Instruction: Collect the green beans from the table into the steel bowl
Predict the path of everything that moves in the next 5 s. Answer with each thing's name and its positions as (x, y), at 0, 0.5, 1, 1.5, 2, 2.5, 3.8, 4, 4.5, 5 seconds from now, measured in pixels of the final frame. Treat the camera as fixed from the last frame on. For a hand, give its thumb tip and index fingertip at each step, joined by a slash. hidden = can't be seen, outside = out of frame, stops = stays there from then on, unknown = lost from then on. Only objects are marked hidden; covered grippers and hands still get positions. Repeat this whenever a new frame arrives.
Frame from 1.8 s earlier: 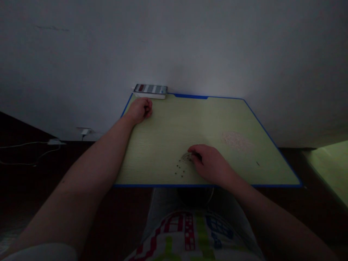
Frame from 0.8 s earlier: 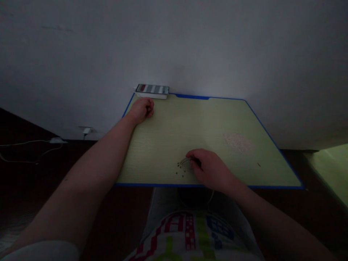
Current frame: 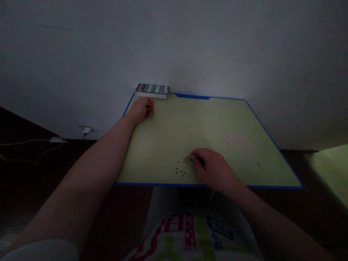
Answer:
small clear plastic scoop: (189, 161) (191, 154) (200, 135) (206, 147) (218, 162) (208, 165) (208, 165) (213, 163) (209, 162) (209, 165)
bunch of green beans: (191, 159) (192, 155) (201, 155) stops
right hand: (196, 159)/(190, 156) (198, 154)/(193, 149) (206, 135)/(200, 133) (212, 144)/(204, 142) (223, 158)/(216, 155) (215, 164)/(210, 160) (215, 164)/(210, 160) (219, 162)/(214, 158) (216, 161)/(211, 157) (216, 165)/(210, 160)

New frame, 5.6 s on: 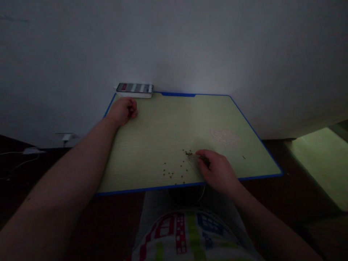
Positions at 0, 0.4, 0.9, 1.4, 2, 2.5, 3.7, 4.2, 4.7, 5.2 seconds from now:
small clear plastic scoop: (193, 160) (198, 157) (196, 162) (196, 157) (192, 159) (195, 158) (186, 160) (198, 159) (189, 160) (192, 157)
right hand: (200, 160)/(195, 155) (203, 156)/(200, 151) (202, 161)/(198, 157) (203, 157)/(198, 153) (200, 159)/(194, 157) (203, 158)/(196, 156) (193, 160)/(186, 157) (206, 159)/(200, 157) (196, 159)/(190, 154) (199, 156)/(194, 153)

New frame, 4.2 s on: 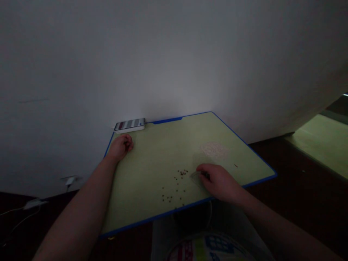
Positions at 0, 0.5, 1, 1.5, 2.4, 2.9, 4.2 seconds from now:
small clear plastic scoop: (195, 177) (187, 180) (189, 176) (189, 179) (198, 173) (192, 176) (191, 177)
right hand: (202, 175)/(197, 175) (193, 177)/(187, 174) (195, 174)/(190, 172) (195, 178)/(189, 176) (203, 172)/(198, 170) (198, 175)/(193, 173) (197, 176)/(192, 173)

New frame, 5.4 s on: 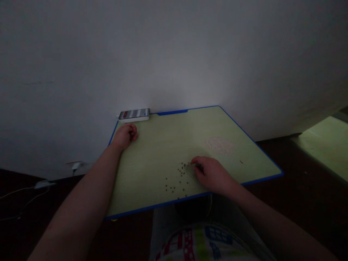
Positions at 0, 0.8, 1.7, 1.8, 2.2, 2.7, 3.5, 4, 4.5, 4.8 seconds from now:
small clear plastic scoop: (190, 168) (192, 169) (187, 164) (185, 165) (177, 172) (148, 177) (188, 149) (187, 156) (195, 169) (191, 172)
bunch of green beans: (184, 167) (183, 168) (182, 167) (182, 168) (177, 178) (179, 174) (184, 167) stops
right hand: (196, 167)/(191, 165) (199, 168)/(194, 165) (193, 163)/(187, 160) (191, 163)/(186, 160) (183, 169)/(177, 167) (154, 172)/(147, 178) (191, 149)/(186, 147) (191, 156)/(187, 154) (200, 169)/(195, 168) (198, 170)/(193, 169)

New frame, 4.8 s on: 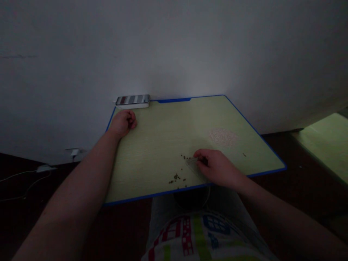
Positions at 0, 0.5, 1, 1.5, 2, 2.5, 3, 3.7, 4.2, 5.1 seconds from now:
small clear plastic scoop: (192, 162) (197, 156) (198, 163) (192, 169) (197, 162) (200, 156) (195, 163) (197, 158) (194, 160) (198, 156)
right hand: (199, 162)/(194, 160) (204, 155)/(198, 154) (206, 162)/(200, 161) (201, 168)/(195, 166) (204, 161)/(199, 160) (206, 155)/(202, 154) (203, 163)/(197, 161) (203, 157)/(198, 155) (201, 159)/(196, 158) (204, 154)/(198, 152)

